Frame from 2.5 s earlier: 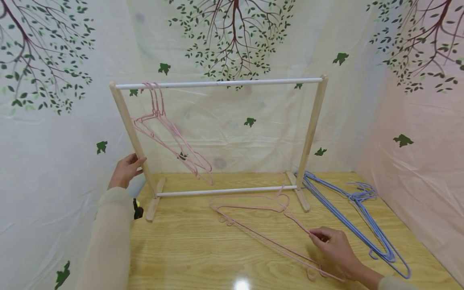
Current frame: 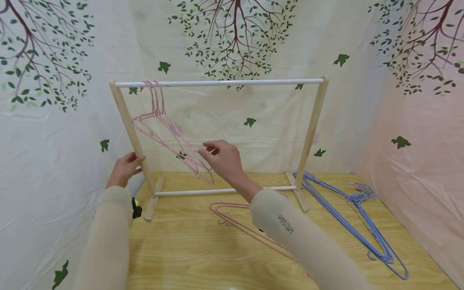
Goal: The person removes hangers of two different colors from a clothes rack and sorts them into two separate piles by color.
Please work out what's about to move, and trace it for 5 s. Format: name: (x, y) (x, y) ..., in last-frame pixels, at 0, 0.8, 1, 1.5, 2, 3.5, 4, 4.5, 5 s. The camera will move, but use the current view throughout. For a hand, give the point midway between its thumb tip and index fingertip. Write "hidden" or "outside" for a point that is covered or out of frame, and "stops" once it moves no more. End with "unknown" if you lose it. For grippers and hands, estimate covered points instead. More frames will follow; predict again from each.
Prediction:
pink plastic hanger: (169, 133) (169, 132) (170, 132) (174, 132) (182, 132) (219, 126) (239, 138) (250, 159) (257, 174)
right hand: (202, 148) (199, 150) (198, 150) (203, 146) (211, 147) (250, 152) (272, 165) (286, 184) (293, 199)

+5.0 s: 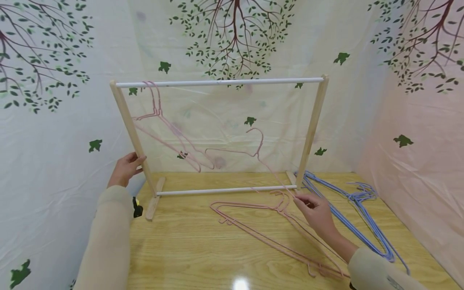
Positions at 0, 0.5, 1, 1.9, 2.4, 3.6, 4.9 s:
pink plastic hanger: (257, 174) (263, 200) (270, 219) (279, 229) stops
right hand: (295, 200) (301, 221) (308, 242) (317, 239) (315, 230) (247, 170) (186, 149)

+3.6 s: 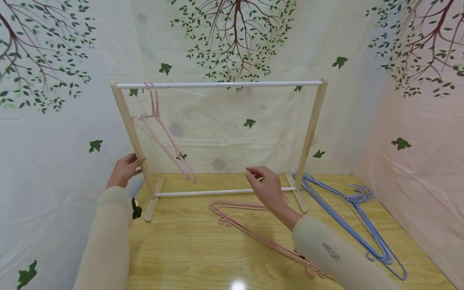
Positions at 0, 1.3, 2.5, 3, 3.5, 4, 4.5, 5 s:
pink plastic hanger: (162, 138) (164, 138) (174, 131) (191, 125) (211, 119) (238, 120) (252, 129) (257, 147)
right hand: (246, 171) (186, 150) (197, 142) (213, 139) (237, 137) (265, 142) (282, 152) (290, 170)

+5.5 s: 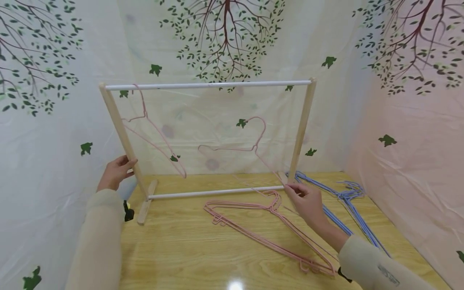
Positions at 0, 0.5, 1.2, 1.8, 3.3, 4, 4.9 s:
pink plastic hanger: (253, 168) (259, 197) (268, 223) (272, 228) stops
right hand: (285, 187) (289, 210) (295, 230) (303, 223) (230, 164) (192, 153) (173, 157)

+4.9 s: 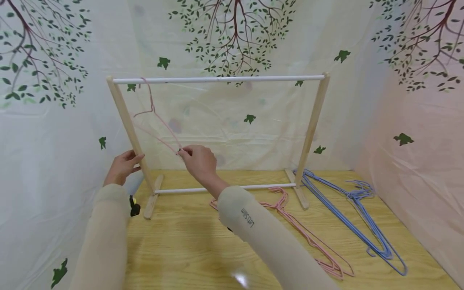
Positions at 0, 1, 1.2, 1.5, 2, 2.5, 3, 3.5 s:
pink plastic hanger: (158, 132) (173, 115) (185, 111) (201, 110) (233, 124) (254, 162) (271, 202) (280, 216)
right hand: (180, 151) (208, 134) (219, 134) (237, 135) (269, 149) (293, 183) (312, 219) (318, 232)

